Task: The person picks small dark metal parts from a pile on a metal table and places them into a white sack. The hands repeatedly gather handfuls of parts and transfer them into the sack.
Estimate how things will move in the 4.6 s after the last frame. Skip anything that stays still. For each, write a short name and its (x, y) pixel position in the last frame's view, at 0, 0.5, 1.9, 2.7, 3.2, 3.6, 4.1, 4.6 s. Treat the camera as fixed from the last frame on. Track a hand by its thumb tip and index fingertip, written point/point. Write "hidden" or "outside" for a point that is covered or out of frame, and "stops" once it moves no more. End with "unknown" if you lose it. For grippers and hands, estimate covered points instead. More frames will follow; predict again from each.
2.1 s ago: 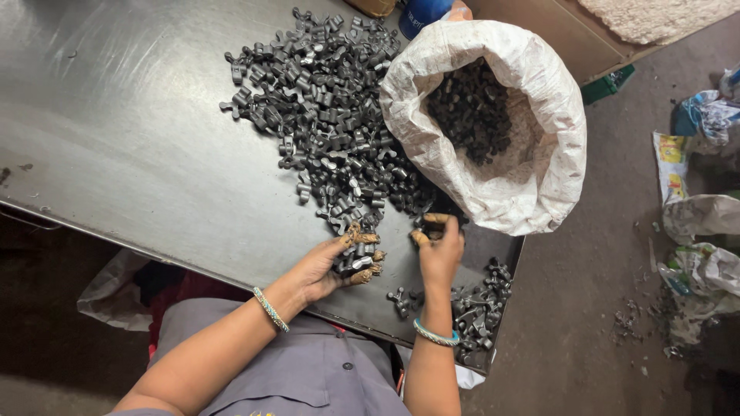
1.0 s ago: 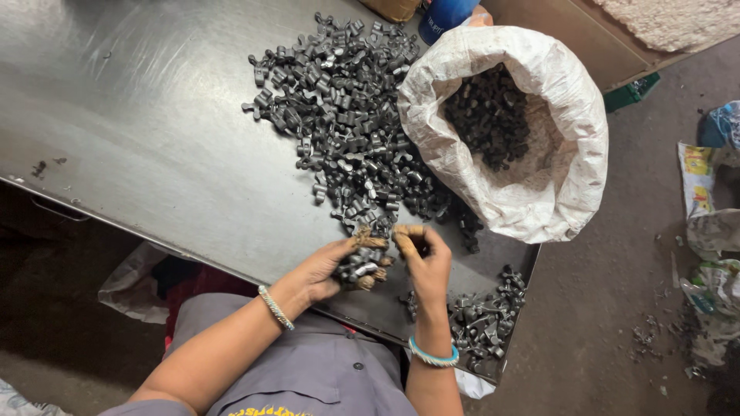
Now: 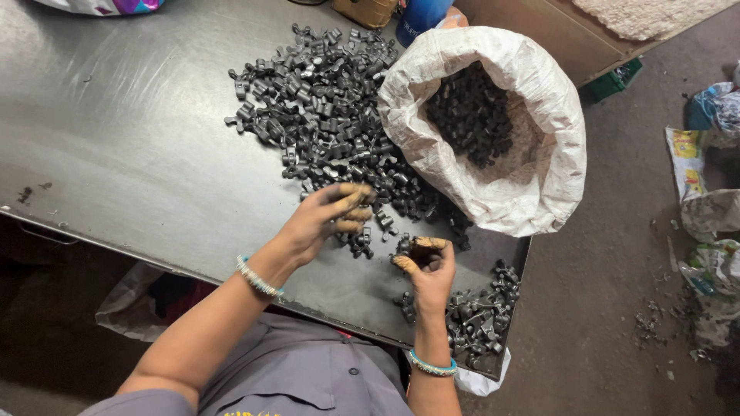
handful of small dark metal parts: hidden (351, 269) (345, 261) (332, 254) (353, 263) (328, 249) (340, 267) (356, 270)
left hand: (360, 189)/(373, 188) (349, 231)/(370, 245) (358, 223)/(375, 233) (360, 236)/(359, 225) (362, 222)/(382, 239) (338, 209)/(354, 218) (362, 235)/(381, 236) (374, 239)/(395, 248)
right hand: (396, 251)/(422, 238) (385, 253)/(386, 243) (385, 242)/(393, 222) (396, 260)/(413, 244) (391, 249)/(395, 234) (406, 232)/(414, 222) (401, 248)/(412, 238) (416, 252)/(417, 234)

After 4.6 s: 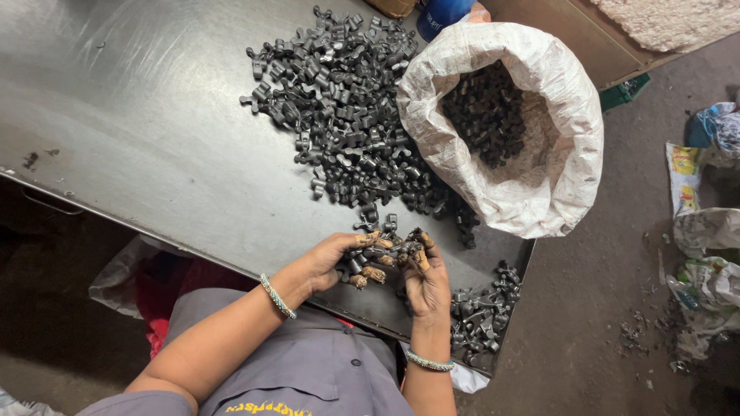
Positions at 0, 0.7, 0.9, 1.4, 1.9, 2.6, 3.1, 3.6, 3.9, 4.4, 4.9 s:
handful of small dark metal parts: (361, 258) (350, 238) (341, 232) (343, 238) (447, 165) hidden hidden hidden hidden hidden hidden
handful of small dark metal parts: hidden hidden hidden hidden hidden hidden hidden (354, 236) (334, 215) (353, 242) (315, 223)
left hand: (381, 228)/(401, 238) (358, 200)/(379, 213) (347, 188)/(367, 204) (351, 196)/(377, 209) (457, 114)/(470, 116) (337, 200)/(337, 150) (358, 209)/(351, 170) (362, 193)/(377, 205) (338, 176)/(351, 183) (377, 216)/(390, 215) (355, 203)/(352, 196)
right hand: (420, 244)/(422, 227) (402, 240)/(401, 211) (397, 259)/(407, 234) (406, 243)/(417, 229) (475, 214)/(470, 201) (364, 211)/(386, 196) (413, 236)/(437, 226) (403, 225)/(403, 221) (377, 240)/(394, 228) (412, 247)/(411, 232) (391, 214)/(390, 189)

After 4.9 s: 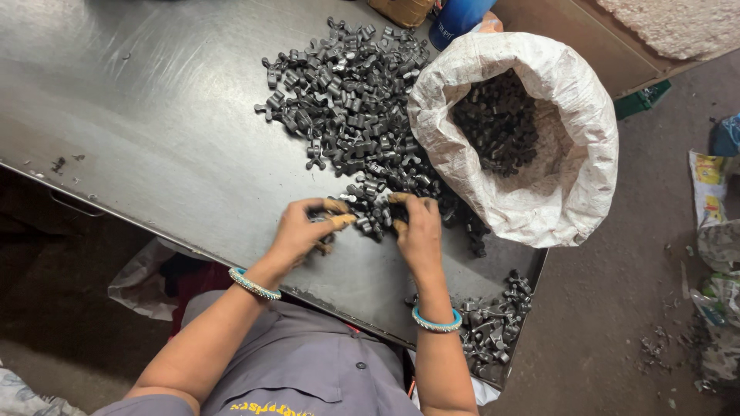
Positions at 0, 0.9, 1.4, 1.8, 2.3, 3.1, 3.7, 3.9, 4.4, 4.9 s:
handful of small dark metal parts: (321, 231) (357, 251) (368, 263) (348, 243) (349, 251) (362, 262) (351, 257) (337, 248) (336, 244) (326, 246)
small dark metal part: hidden hidden hidden hidden hidden (433, 263) (567, 307) (636, 313) hidden hidden
left hand: (361, 211)/(359, 204) (386, 230)/(389, 225) (385, 219)/(404, 240) (362, 198)/(376, 216) (368, 209)/(383, 226) (381, 223)/(396, 240) (371, 219)/(386, 230) (355, 209)/(365, 217) (353, 204)/(368, 213) (341, 204)/(357, 215)
right hand: (398, 222)/(398, 197) (453, 255)/(448, 232) (412, 240)/(420, 224) (447, 281)/(444, 267) (430, 270)/(448, 248) (441, 263)/(447, 246) (550, 296)/(580, 299) (629, 304)/(659, 311) (494, 266)/(509, 256) (401, 265)/(407, 244)

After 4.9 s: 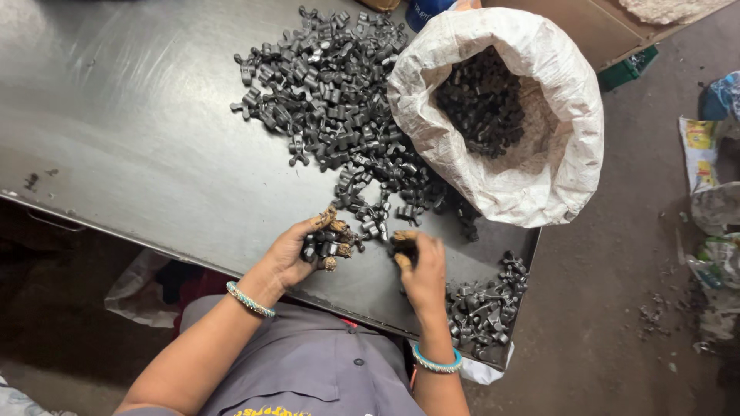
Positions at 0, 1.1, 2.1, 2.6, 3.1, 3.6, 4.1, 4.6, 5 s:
handful of small dark metal parts: (323, 244) (340, 249) (355, 259) (349, 260) (342, 258) (334, 247) (351, 249) (354, 251) (368, 256)
small dark metal part: hidden (433, 247) (420, 265) (413, 264) (458, 260) hidden hidden hidden hidden
left hand: (334, 201)/(350, 211) (355, 208)/(372, 219) (372, 224)/(396, 227) (366, 224)/(385, 230) (361, 225)/(384, 231) (349, 211)/(367, 216) (366, 215)/(386, 222) (373, 215)/(385, 215) (392, 217)/(400, 228)
right hand: (398, 256)/(403, 235) (441, 247)/(432, 235) (433, 256)/(413, 244) (419, 250)/(404, 245) (471, 259)/(466, 244) (597, 277)/(614, 270) (443, 241)/(451, 226) (410, 225)/(428, 204) (416, 237)/(421, 218)

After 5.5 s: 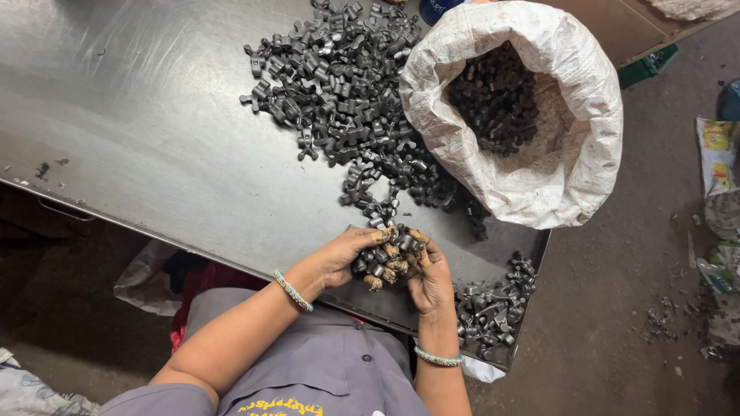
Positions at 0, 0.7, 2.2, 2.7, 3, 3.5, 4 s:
handful of small dark metal parts: (382, 257) (355, 254) (363, 232) hidden hidden hidden hidden
left hand: (399, 223)/(409, 235) (371, 210)/(386, 229) (370, 201)/(390, 205) (494, 73)/(502, 66) (414, 204)/(422, 173) (397, 243)/(406, 208) (383, 235)/(387, 218)
right hand: (416, 239)/(414, 224) (391, 230)/(406, 208) (393, 221)/(401, 189) (397, 215)/(411, 196) (407, 241)/(428, 223) (419, 255)/(416, 233) (408, 248)/(407, 235)

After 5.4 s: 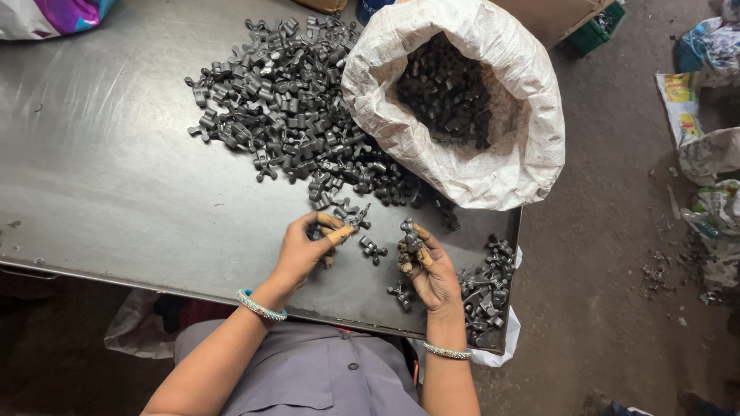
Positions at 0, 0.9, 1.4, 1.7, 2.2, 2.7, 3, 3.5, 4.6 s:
handful of small dark metal parts: (323, 239) (319, 251) (349, 271) (349, 275) (350, 237) (480, 91) hidden hidden hidden
small dark metal part: hidden hidden hidden hidden hidden hidden hidden (375, 232) (394, 252)
left hand: (356, 226)/(350, 220) (339, 220)/(352, 221) (368, 238)/(381, 241) (366, 239)/(378, 249) (377, 190)/(389, 205) (465, 64)/(471, 65) (371, 176)/(365, 152) (315, 220)/(304, 171) (343, 238)/(338, 223)
right hand: (420, 245)/(414, 223) (380, 259)/(395, 236) (395, 249)/(393, 228) (392, 234)/(373, 232) (379, 228)/(387, 217) (358, 229)/(367, 194) (351, 243)/(362, 223) (371, 242)/(378, 221) (404, 245)/(397, 236)

